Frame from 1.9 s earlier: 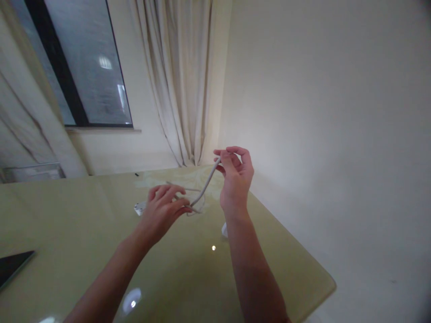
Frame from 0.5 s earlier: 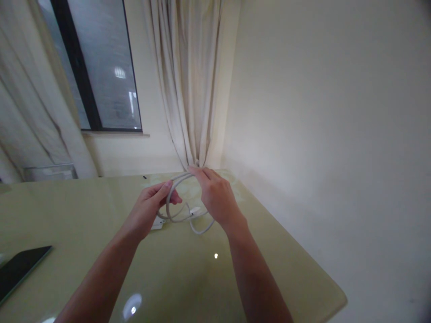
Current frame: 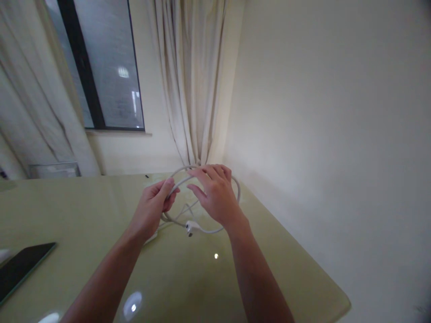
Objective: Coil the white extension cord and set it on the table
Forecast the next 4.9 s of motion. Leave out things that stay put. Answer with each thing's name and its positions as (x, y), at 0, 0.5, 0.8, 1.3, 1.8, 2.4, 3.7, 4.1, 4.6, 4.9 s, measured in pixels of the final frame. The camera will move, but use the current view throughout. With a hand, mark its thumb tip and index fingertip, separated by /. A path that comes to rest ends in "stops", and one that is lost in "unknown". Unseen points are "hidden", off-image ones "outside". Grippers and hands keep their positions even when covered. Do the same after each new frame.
white extension cord with power strip: (192, 205) (190, 199) (191, 199) (195, 210) (190, 206) (206, 203) (215, 180) (193, 184) (193, 199) (202, 209)
left hand: (175, 179)/(177, 194) (161, 174)/(164, 183) (152, 171)/(159, 176) (155, 174)/(159, 185) (144, 168)/(147, 170) (169, 183)/(173, 176) (180, 115)/(167, 124) (114, 96)/(129, 92) (78, 124)/(110, 114) (113, 138)/(135, 132)
right hand: (193, 182)/(189, 173) (239, 157)/(237, 164) (241, 157)/(239, 157) (213, 170)/(213, 162) (191, 186)/(195, 194) (206, 135)/(206, 147) (246, 52)/(223, 94) (218, 88)/(217, 97) (231, 121)/(230, 128) (247, 167)/(249, 174)

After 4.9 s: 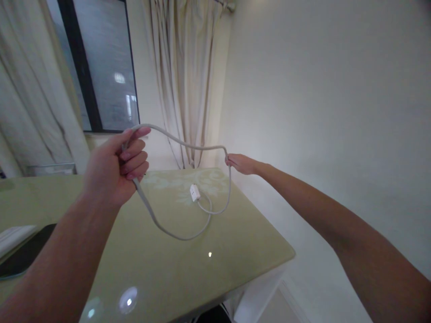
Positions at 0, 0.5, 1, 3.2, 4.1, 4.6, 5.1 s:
white extension cord with power strip: (189, 187) (171, 195) (157, 216) (202, 189) (199, 192) (207, 190) (211, 192)
left hand: (134, 135)/(148, 131) (107, 121)/(108, 141) (52, 136)/(65, 160) (169, 192)/(163, 191) (201, 169)/(198, 171) (180, 193)/(177, 194) (175, 208)/(176, 210)
right hand: (227, 161)/(228, 166) (210, 202)/(206, 204) (206, 224)/(206, 216) (226, 141)/(231, 145) (186, 172)/(195, 163) (205, 176)/(210, 180) unknown

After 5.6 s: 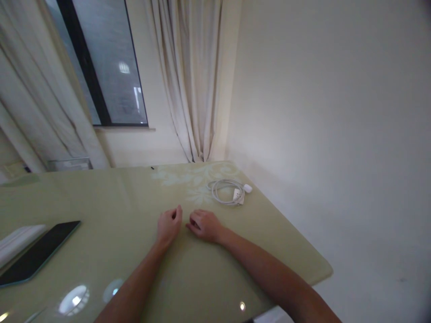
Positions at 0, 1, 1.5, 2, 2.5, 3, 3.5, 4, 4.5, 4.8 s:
white extension cord with power strip: (229, 192) (226, 195) (193, 180) (178, 181) (195, 170) (197, 179) (187, 184) (186, 188) (187, 185) (187, 189)
left hand: (181, 207)/(178, 221) (185, 205)/(178, 222) (171, 199)/(175, 210) (186, 173)/(184, 176) (176, 175)/(175, 175) (186, 170)/(189, 164) (179, 169)/(179, 165) (135, 155)/(139, 156) (178, 170)/(185, 164) (188, 178)/(188, 174)
right hand: (186, 228)/(191, 226) (228, 185)/(231, 181) (200, 159)/(203, 163) (179, 172)/(174, 174) (210, 150)/(208, 153) (197, 153)/(201, 154) (201, 154)/(207, 156) (230, 144)/(232, 146) (190, 174)/(184, 173) (199, 171)/(187, 165)

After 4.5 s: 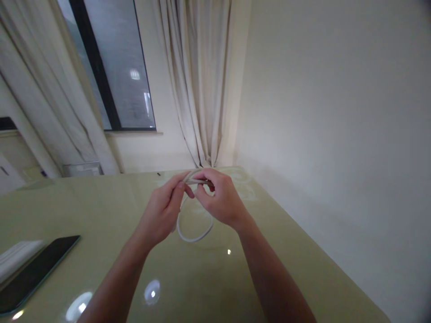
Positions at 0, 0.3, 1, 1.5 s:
white extension cord with power strip: (195, 202) (195, 206) (195, 211) (199, 222)
left hand: (184, 183)/(192, 174) (196, 192)/(196, 186) (193, 189)/(191, 195) (179, 183)/(175, 199)
right hand: (198, 187)/(192, 186) (209, 183)/(195, 177) (199, 192)/(192, 168) (201, 185)/(194, 185)

